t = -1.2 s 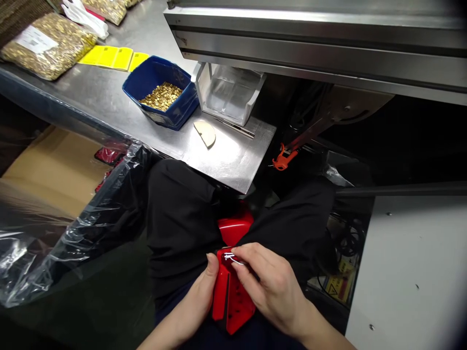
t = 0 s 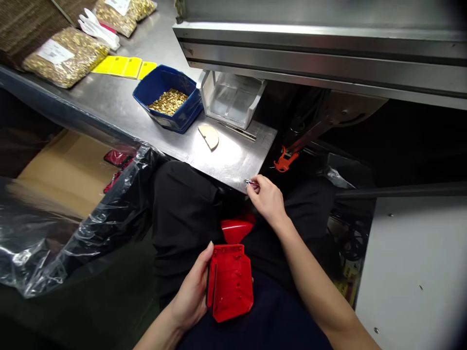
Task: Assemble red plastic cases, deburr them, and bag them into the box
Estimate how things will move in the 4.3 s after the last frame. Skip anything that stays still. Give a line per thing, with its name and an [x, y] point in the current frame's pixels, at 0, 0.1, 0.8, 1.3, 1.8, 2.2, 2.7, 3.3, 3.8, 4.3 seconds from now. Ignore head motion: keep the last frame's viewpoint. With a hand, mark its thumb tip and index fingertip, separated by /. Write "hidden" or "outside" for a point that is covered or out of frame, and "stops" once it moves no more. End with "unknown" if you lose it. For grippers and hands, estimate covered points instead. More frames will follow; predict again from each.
red plastic case with black trim: [231, 282] [231, 282] [234, 285] [234, 286] [233, 287] [233, 286] [233, 283] [235, 277] [228, 269] [213, 234]
small metal nail clipper: [251, 183] [251, 186] [227, 253] [249, 242] [236, 264] [234, 265] [232, 263] [246, 248] [238, 163] [239, 162]
left hand: [214, 242]/[243, 253] [214, 243]/[244, 255] [219, 243]/[245, 245] [220, 244]/[245, 250] [216, 255]/[240, 246] [216, 255]/[238, 244] [216, 251]/[239, 242] [215, 245]/[238, 241] [213, 257]/[225, 235] [204, 222]/[212, 209]
right hand: [250, 186]/[249, 185] [249, 193]/[248, 189] [237, 259]/[227, 255] [250, 250]/[249, 242] [235, 274]/[231, 271] [234, 273]/[231, 272] [235, 267]/[230, 269] [246, 254]/[244, 251] [234, 163]/[238, 160] [214, 259]/[212, 248]

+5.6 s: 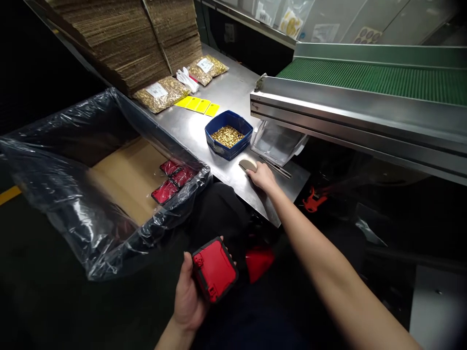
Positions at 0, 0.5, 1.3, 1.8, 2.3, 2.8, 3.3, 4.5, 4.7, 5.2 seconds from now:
red plastic case with black trim: [215, 269] [245, 259] [260, 317] [263, 316] [244, 302] stops
beige half-round deburring pad: [247, 166] [266, 269] [294, 278] [309, 325] [252, 317] [256, 329] [258, 317] [247, 302] [254, 319] [261, 311]
left hand: [191, 250]/[217, 243] [238, 273]/[227, 235] [249, 277]/[263, 277] [253, 284]/[265, 277] [241, 269]/[252, 263] [239, 273]/[248, 263] [240, 271]/[250, 264] [236, 267]/[248, 266] stops
right hand: [247, 172]/[253, 168] [273, 264]/[249, 264] [299, 294]/[287, 279] [306, 348]/[299, 325] [266, 333]/[268, 328] [264, 335]/[265, 333] [262, 326]/[268, 327] [257, 315]/[256, 314] [259, 319]/[262, 320] [264, 317]/[263, 317]

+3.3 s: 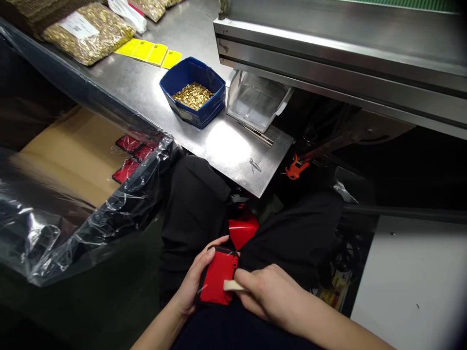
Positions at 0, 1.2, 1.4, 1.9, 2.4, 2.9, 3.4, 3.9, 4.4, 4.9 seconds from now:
beige half-round deburring pad: [233, 286] [223, 274] [230, 287] [237, 279] [232, 268] [224, 276] [231, 285] [234, 275] [230, 273] [230, 287]
right hand: [237, 292]/[242, 292] [232, 284]/[232, 283] [235, 287]/[237, 287] [239, 284]/[239, 284] [238, 281]/[239, 283] [237, 288]/[238, 288] [239, 285]/[238, 288] [236, 284]/[234, 285] [241, 285]/[243, 285] [240, 287]/[242, 286]

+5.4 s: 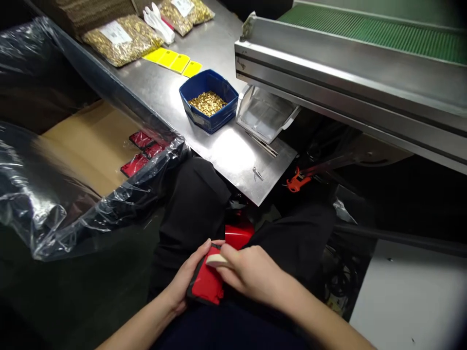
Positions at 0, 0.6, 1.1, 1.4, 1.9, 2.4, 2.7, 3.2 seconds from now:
red plastic case with black trim: [209, 276] [213, 269] [211, 267] [211, 265] [204, 271] [201, 276] [208, 278] [209, 279]
beige half-round deburring pad: [217, 261] [237, 150] stops
orange air blow gun: [298, 181] [298, 181] [300, 178] [303, 180] [272, 247] [246, 286] [271, 287] [277, 294]
left hand: [213, 240]/[225, 242] [207, 239]/[223, 239] [208, 235]/[221, 236] [210, 231]/[220, 235] [203, 255]/[199, 234] [205, 271]/[202, 240] [207, 260]/[214, 250] [214, 293]/[224, 252]
right hand: [224, 270]/[227, 268] [283, 169]/[278, 168] [293, 171]/[293, 172] [298, 180]/[300, 175] [278, 245]/[275, 238] [258, 292]/[264, 284] [274, 298]/[295, 289] [279, 309]/[297, 295]

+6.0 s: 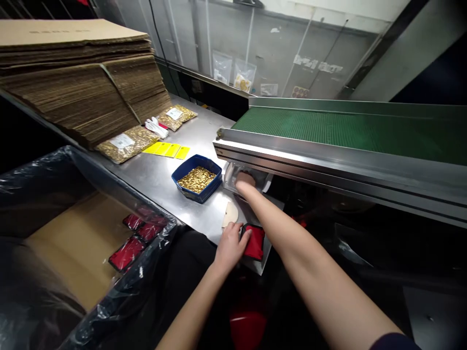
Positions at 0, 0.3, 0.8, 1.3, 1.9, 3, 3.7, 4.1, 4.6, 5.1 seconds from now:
red plastic case with black trim: [253, 242] [251, 241] [251, 240] [251, 240] [251, 240] [251, 240] [230, 333] [236, 329] [245, 331] [266, 323]
small clear plastic bag: hidden hidden [233, 181] [240, 192] [258, 276] [210, 339] [217, 300] [221, 294] [240, 306] [261, 305]
left hand: [249, 230]/[247, 225] [239, 223]/[236, 213] [237, 207]/[235, 198] [238, 203]/[230, 185] [256, 252]/[251, 253] [201, 322]/outside [216, 291]/[206, 327] [217, 298]/[207, 328] [234, 315]/[231, 323] [254, 324]/[259, 328]
right hand: [230, 180]/[235, 177] [234, 180]/[239, 178] [238, 176]/[238, 178] [250, 187]/[250, 192] [256, 256]/[259, 250] [255, 266]/[247, 270] outside/[239, 346] outside outside [265, 322]/[261, 329]

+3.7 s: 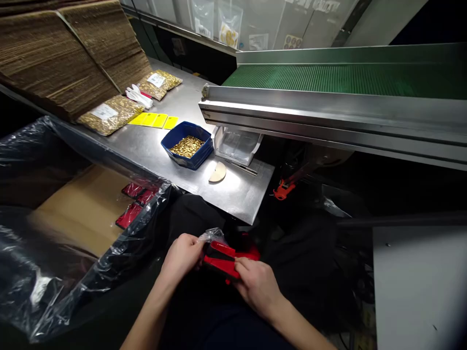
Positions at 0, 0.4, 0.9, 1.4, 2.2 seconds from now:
red plastic case with black trim: [223, 262] [228, 259] [235, 260] [251, 251] [242, 275]
small clear plastic bag: [211, 240] [214, 235] [231, 243] [247, 240] [242, 273]
left hand: [210, 234]/[203, 257] [210, 237]/[203, 258] [224, 247]/[223, 254] [241, 251]/[245, 255] [251, 307]/[253, 263]
right hand: [234, 277]/[230, 269] [235, 274]/[237, 273] [241, 273]/[242, 272] [250, 249]/[248, 257] [247, 256]/[247, 276]

